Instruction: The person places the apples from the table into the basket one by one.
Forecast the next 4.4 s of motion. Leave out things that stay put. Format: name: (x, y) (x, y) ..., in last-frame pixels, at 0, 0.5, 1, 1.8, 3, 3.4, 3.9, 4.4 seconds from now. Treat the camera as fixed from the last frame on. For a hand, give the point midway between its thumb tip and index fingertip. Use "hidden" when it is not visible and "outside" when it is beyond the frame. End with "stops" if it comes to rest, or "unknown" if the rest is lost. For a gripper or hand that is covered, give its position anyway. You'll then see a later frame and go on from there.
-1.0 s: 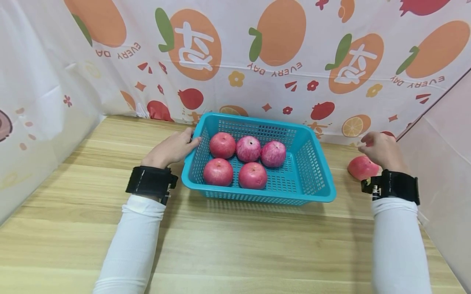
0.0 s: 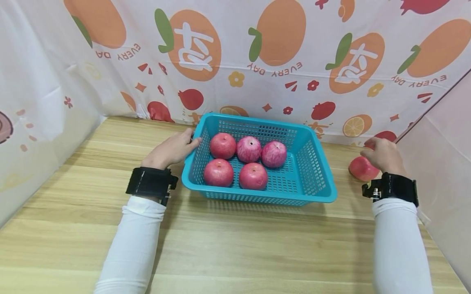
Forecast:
right hand: (352, 148) (354, 153) (355, 155) (351, 161) (344, 163) stops

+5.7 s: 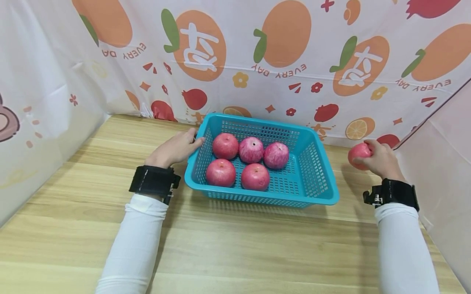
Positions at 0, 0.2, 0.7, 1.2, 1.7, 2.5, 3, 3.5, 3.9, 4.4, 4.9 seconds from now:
red apple: (361, 156) (361, 154) (359, 149) (357, 146) (356, 144) (352, 139) (349, 137) (345, 136) (340, 135) (336, 137) (332, 137)
right hand: (349, 150) (348, 147) (346, 142) (345, 140) (344, 137) (339, 133) (336, 130) (331, 129) (327, 130) (322, 131) (317, 132)

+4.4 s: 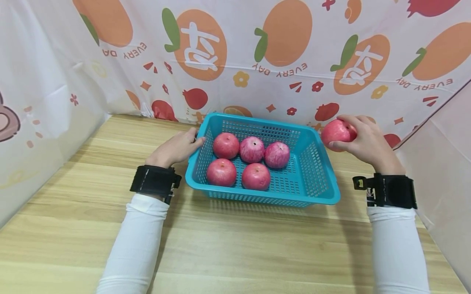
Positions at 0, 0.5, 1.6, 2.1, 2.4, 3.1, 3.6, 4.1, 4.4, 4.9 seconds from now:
red apple: (337, 136) (333, 136) (328, 137) (324, 139) (320, 142) (313, 147) (309, 152) (307, 154) (306, 154) (300, 155)
right hand: (323, 130) (318, 131) (313, 134) (308, 136) (303, 139) (296, 146) (292, 152) (291, 154) (289, 153) (283, 156)

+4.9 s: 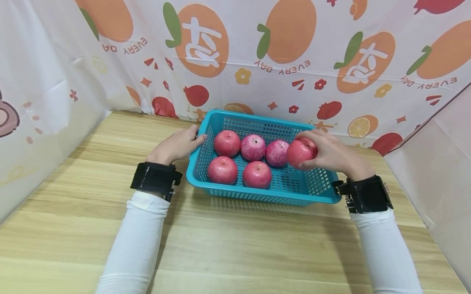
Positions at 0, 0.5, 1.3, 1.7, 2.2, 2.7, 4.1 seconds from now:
red apple: (302, 154) (297, 156) (290, 165) (290, 170) (289, 174) (290, 177) (291, 181)
right hand: (285, 154) (281, 156) (275, 163) (272, 167) (270, 171) (270, 171) (273, 177)

